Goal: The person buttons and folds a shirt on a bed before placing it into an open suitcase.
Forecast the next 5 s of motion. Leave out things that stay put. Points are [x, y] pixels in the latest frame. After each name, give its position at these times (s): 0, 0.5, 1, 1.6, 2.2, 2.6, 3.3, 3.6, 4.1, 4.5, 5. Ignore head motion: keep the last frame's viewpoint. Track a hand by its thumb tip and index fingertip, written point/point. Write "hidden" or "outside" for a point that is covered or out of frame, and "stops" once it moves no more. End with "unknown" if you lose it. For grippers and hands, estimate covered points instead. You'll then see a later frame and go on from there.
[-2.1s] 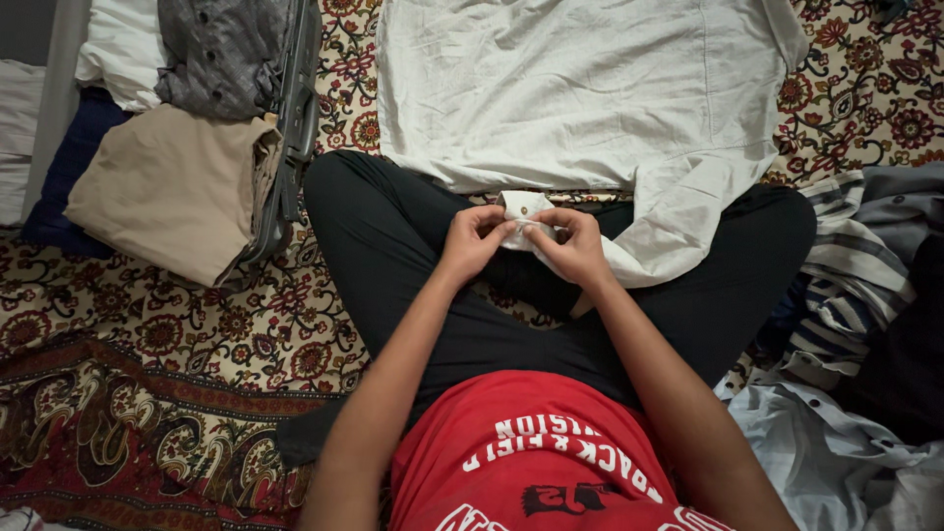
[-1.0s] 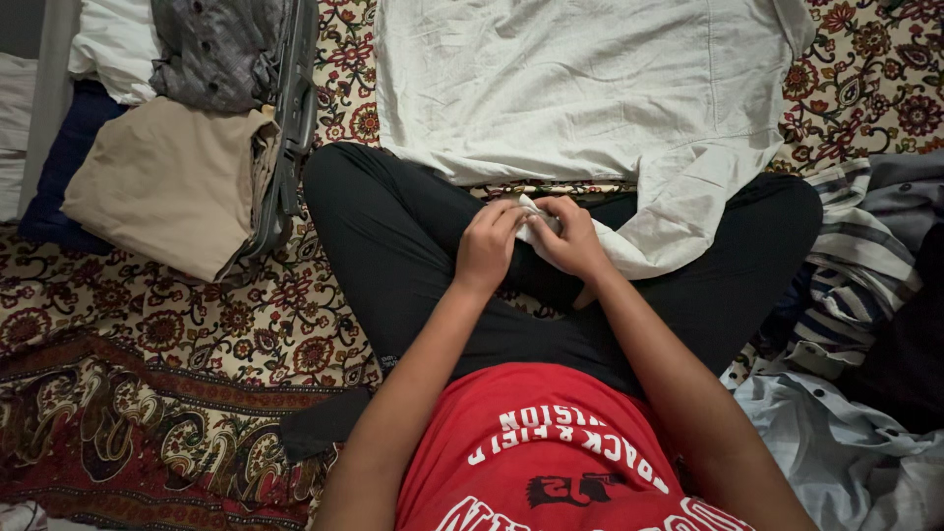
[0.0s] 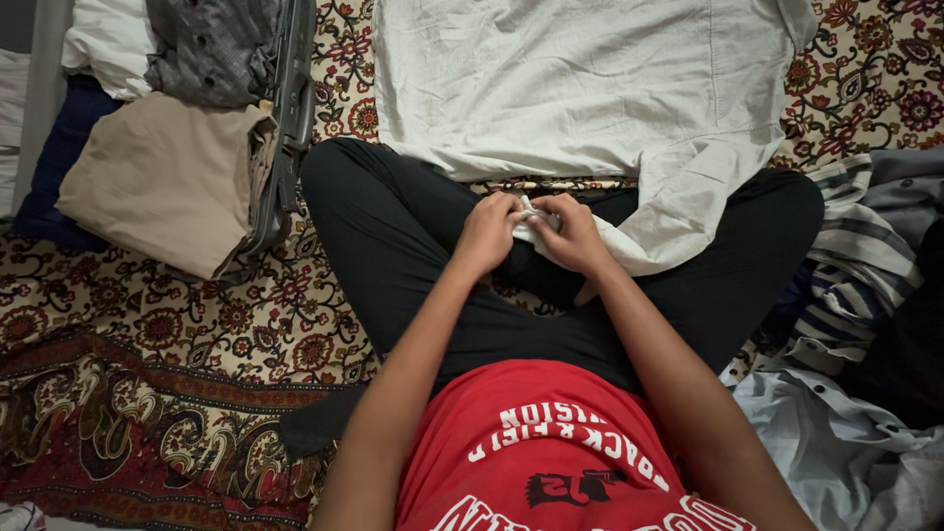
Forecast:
off-white long-sleeved shirt: [583, 80] [583, 75] [586, 74] [588, 33] [574, 39] [577, 34] [591, 15] [587, 3] outside stops
left hand: [520, 215]/[517, 212] [522, 204]/[519, 201] [524, 203]/[522, 201] [529, 230]/[524, 200] [481, 208]/[473, 189] [461, 174]/[464, 148] [424, 148]/[428, 130] [397, 111]/[397, 94] [398, 92]/[398, 73] [442, 77]/[424, 52] [427, 99]/[371, 55]
right hand: [532, 219]/[533, 202] [532, 212]/[537, 202] [536, 209]/[535, 201] [554, 226]/[552, 210] [782, 139]/[794, 141] [742, 110]/[784, 119] [799, 77]/[781, 89] [803, 52]/[779, 54] [788, 20]/[783, 25] [771, 20]/[760, 37] [744, 51]/[796, 68]

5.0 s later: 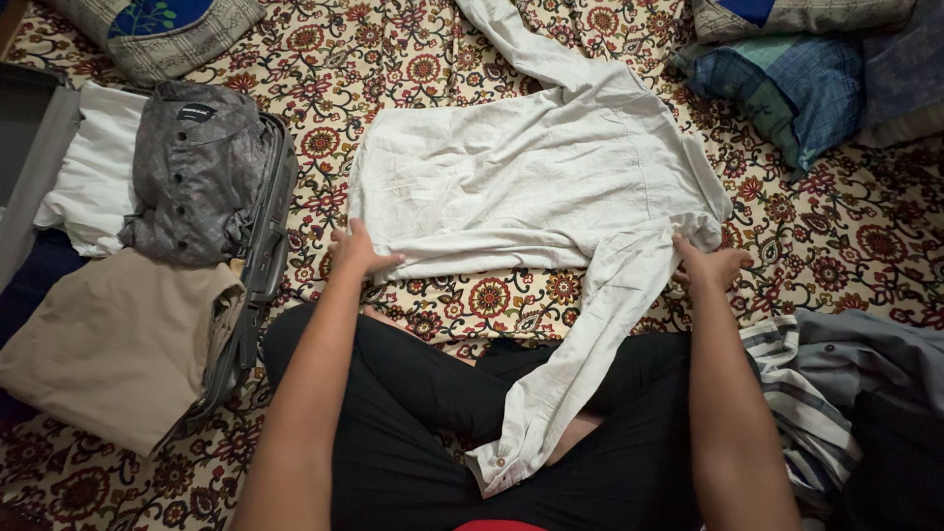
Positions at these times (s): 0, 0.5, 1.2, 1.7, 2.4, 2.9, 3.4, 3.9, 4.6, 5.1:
off-white long-sleeved shirt: [538, 180] [543, 182] [546, 203] [538, 208] [538, 216] [543, 220] [542, 230] [548, 226] [541, 209] [544, 212]
left hand: [403, 260]/[353, 218] [395, 261]/[373, 261] [384, 273]/[365, 264] [390, 270]/[364, 229] [415, 272]/[410, 252] outside/[518, 476] [492, 475]/[495, 440] [409, 307]/[404, 292] [412, 263]/[386, 237] [403, 266]/[383, 236]
right hand: [680, 239]/[725, 255] [688, 239]/[693, 234] [699, 260]/[709, 246] [658, 248]/[691, 228] [651, 268]/[649, 259] [719, 313]/[708, 302] [674, 305]/[666, 297] [673, 265]/[682, 265] [661, 258]/[662, 287] [612, 289]/[610, 294]

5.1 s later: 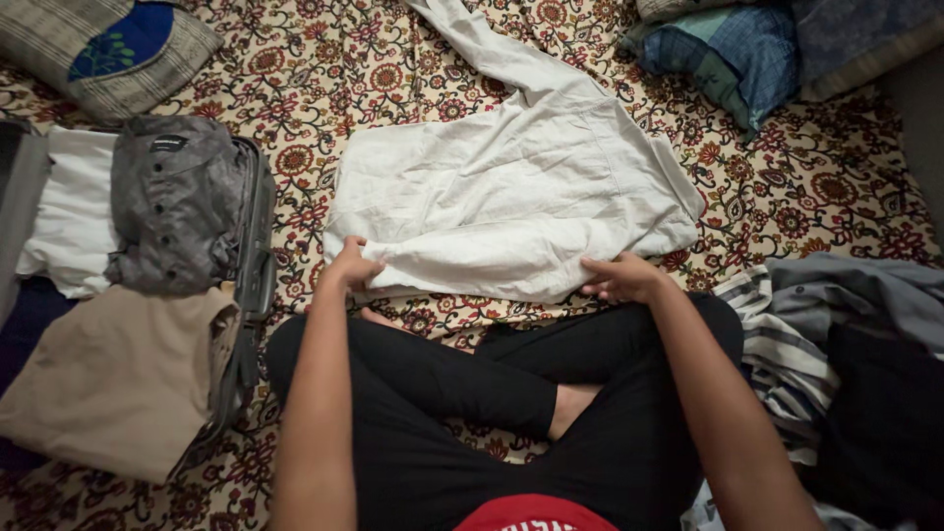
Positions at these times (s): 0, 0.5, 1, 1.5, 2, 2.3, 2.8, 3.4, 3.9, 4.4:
off-white long-sleeved shirt: [513, 198] [517, 198] [517, 197] [516, 197] [516, 200] [514, 200] [515, 209] [511, 223] [506, 222] [507, 203]
left hand: [384, 268]/[361, 242] [386, 265]/[363, 241] [389, 270]/[359, 247] [393, 264]/[319, 248] [389, 262]/[373, 262] [385, 265]/[374, 256] [378, 271]/[368, 252] [357, 278]/[318, 249] [385, 160]/[380, 137] [362, 127]/[366, 123]
right hand: [586, 261]/[586, 267] [600, 244]/[595, 243] [592, 253]/[607, 249] [668, 222]/[667, 230] [668, 225]/[673, 231] [666, 232]/[670, 235] [669, 246]/[670, 253] [671, 267]/[725, 208] [610, 136]/[626, 119] [631, 112]/[636, 112]

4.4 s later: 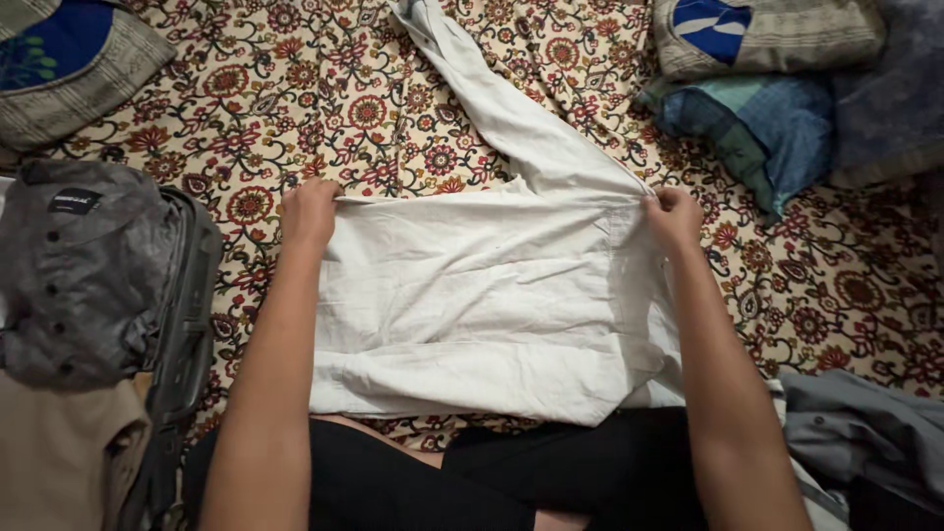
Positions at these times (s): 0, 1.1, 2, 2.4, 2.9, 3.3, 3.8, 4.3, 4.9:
off-white long-sleeved shirt: [499, 295] [500, 351] [496, 359] [503, 359] [505, 360] [510, 356] [506, 368] [507, 364] [497, 361]
left hand: [331, 198]/[337, 192] [339, 372]/[330, 345] [362, 360]/[374, 344] [440, 394]/[439, 368] [440, 395]/[438, 370] [438, 389]/[436, 365] [436, 364]/[440, 356] [557, 286]/[566, 284] [398, 206]/[397, 199]
right hand: [647, 199]/[652, 197] [646, 340]/[668, 332] [652, 335]/[665, 333] [635, 328]/[650, 314] [639, 343]/[638, 332] [602, 368]/[613, 355] [593, 370]/[591, 355] [603, 381]/[595, 372] [603, 382]/[601, 354]

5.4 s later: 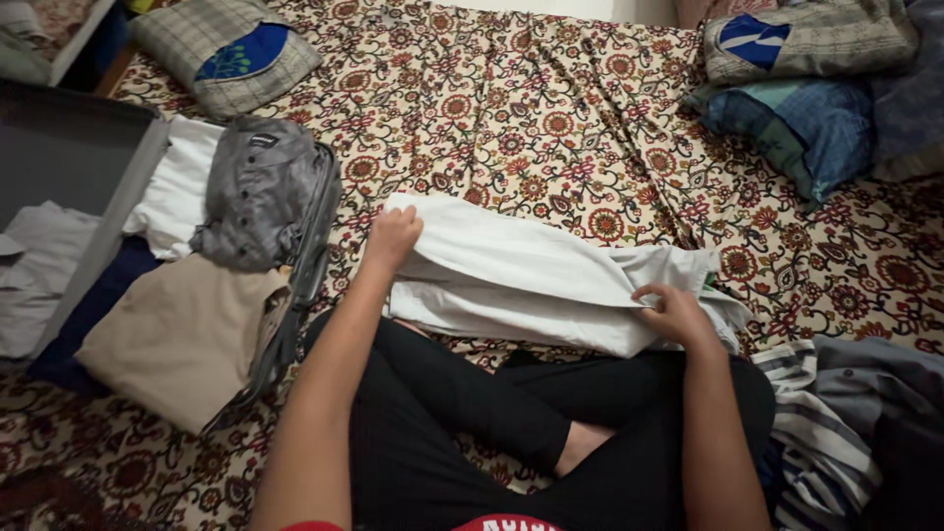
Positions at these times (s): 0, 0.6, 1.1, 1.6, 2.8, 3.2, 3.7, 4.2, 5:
left hand: [411, 228]/[410, 231] [418, 255]/[423, 248] [466, 291]/[471, 244] [450, 286]/[455, 240] [425, 251]/[397, 218] [426, 248]/[398, 215] [471, 240]/[456, 200] [681, 310]/[701, 285] [675, 290]/[682, 275]
right hand: [643, 314]/[637, 300] [653, 281]/[673, 267] [578, 276]/[583, 244] [563, 280]/[569, 257] [729, 297]/[734, 294] [736, 302]/[738, 297] [746, 295]/[748, 304] [759, 279]/[753, 285] [752, 292]/[769, 281]

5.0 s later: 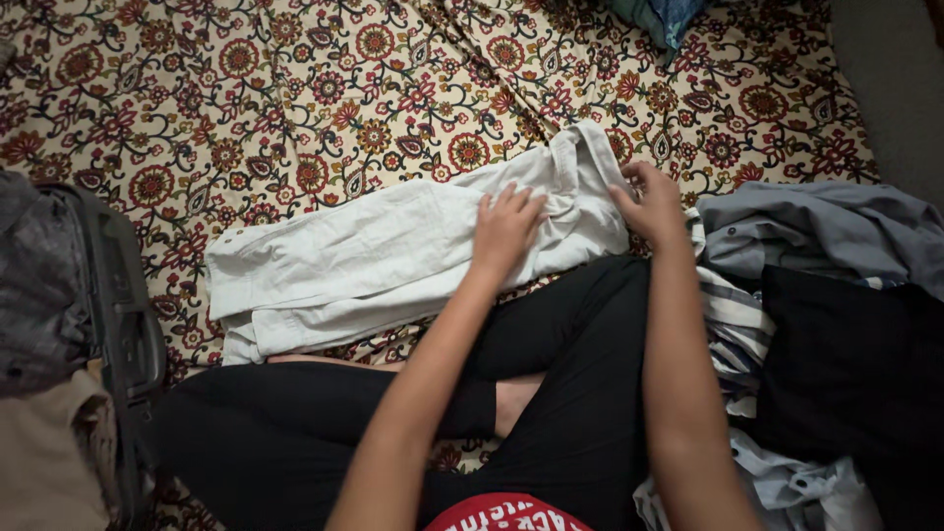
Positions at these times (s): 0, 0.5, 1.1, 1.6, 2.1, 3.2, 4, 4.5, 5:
off-white long-sleeved shirt: [425, 251] [438, 260] [441, 261] [431, 259] [442, 257] [481, 244] [494, 252] stops
left hand: [543, 219]/[543, 201] [437, 267]/[423, 226] [394, 292]/[370, 250] [304, 315]/[279, 287] [270, 283]/[216, 289] [458, 257]/[412, 209] [388, 263]/[380, 233] [355, 260]/[333, 259] [368, 258]/[371, 262]
right hand: [612, 191]/[624, 174] [526, 215]/[537, 169] [501, 245]/[505, 208] [493, 242]/[504, 198] [472, 267]/[474, 230] [479, 264]/[477, 227] [475, 244]/[474, 235] [457, 259]/[451, 243] [458, 260]/[454, 245]

